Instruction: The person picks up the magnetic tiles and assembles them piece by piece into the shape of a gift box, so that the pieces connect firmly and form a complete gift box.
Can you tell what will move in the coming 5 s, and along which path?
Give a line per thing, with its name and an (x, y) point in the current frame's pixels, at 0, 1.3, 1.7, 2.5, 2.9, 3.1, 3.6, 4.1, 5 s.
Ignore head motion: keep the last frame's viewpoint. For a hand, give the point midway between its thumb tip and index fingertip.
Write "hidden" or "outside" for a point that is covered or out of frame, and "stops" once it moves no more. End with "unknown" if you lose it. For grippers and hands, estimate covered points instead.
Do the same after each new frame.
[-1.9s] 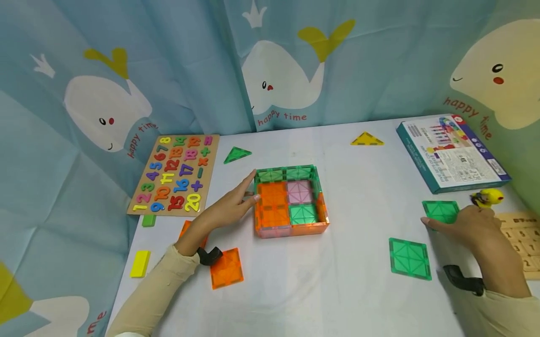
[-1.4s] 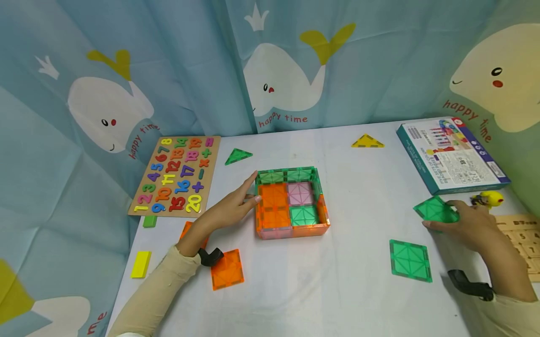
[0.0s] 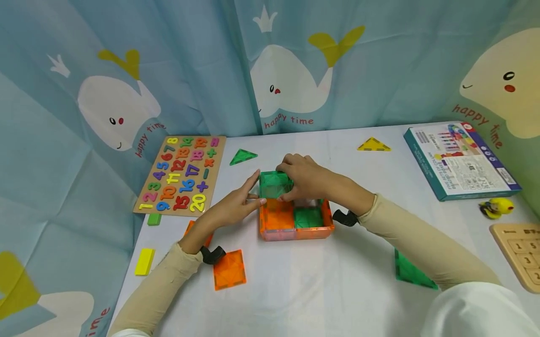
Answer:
green square magnetic tile: (413, 270) (413, 270) (390, 237) (356, 189) (321, 172) (308, 183) stops
orange square magnetic tile: (229, 270) (229, 270) (229, 270) (229, 270) (229, 270) (229, 270) (229, 270) (229, 270) (229, 255)
left hand: (274, 184) (278, 185) (278, 185) (279, 185) (279, 184) (279, 184) (274, 183) (251, 247) (244, 252)

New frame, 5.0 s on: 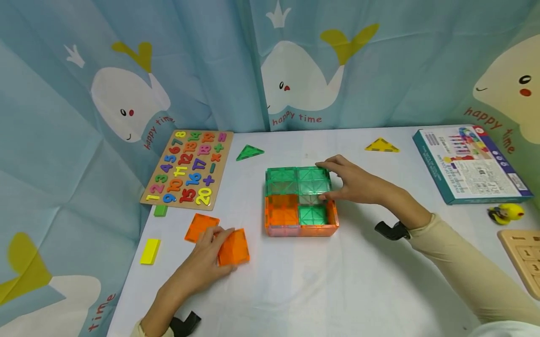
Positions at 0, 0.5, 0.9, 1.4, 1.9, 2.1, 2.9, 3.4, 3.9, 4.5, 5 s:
orange square magnetic tile: (233, 248) (283, 214) (286, 210) stops
orange square magnetic tile: (202, 228) (202, 228) (202, 228) (202, 228) (200, 227) (201, 229) (246, 205) (322, 213) stops
left hand: (247, 247) (292, 216) (297, 212) (270, 206) (213, 230) (212, 234) (259, 210) (333, 214) (333, 209) (261, 141) (261, 151)
right hand: (329, 182) (329, 182) (329, 182) (329, 182) (328, 181) (328, 178) (329, 175) (328, 175) (328, 174) (384, 140) (394, 146)

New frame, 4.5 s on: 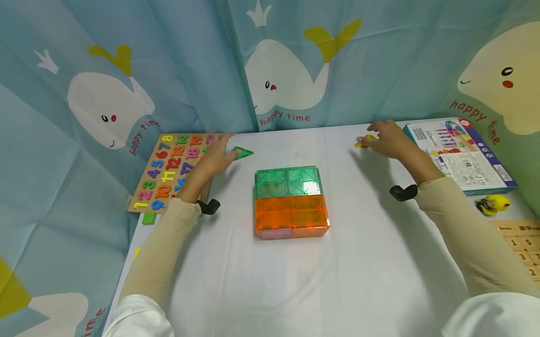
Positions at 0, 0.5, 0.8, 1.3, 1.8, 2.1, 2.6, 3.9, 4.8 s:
green triangular magnetic tile: (240, 153) (241, 154) (243, 157) (245, 160) (236, 163) (266, 188) (271, 192) stops
yellow triangular magnetic tile: (367, 141) (367, 141) (368, 141) (370, 142) (370, 142) (369, 143) (370, 143) (311, 191) (311, 191)
left hand: (249, 142) (250, 152) (247, 156) (256, 159) (246, 166) (274, 187) (281, 194) (271, 198) (255, 204)
right hand: (372, 136) (383, 142) (384, 142) (385, 144) (386, 144) (385, 143) (386, 144) (320, 198) (345, 193)

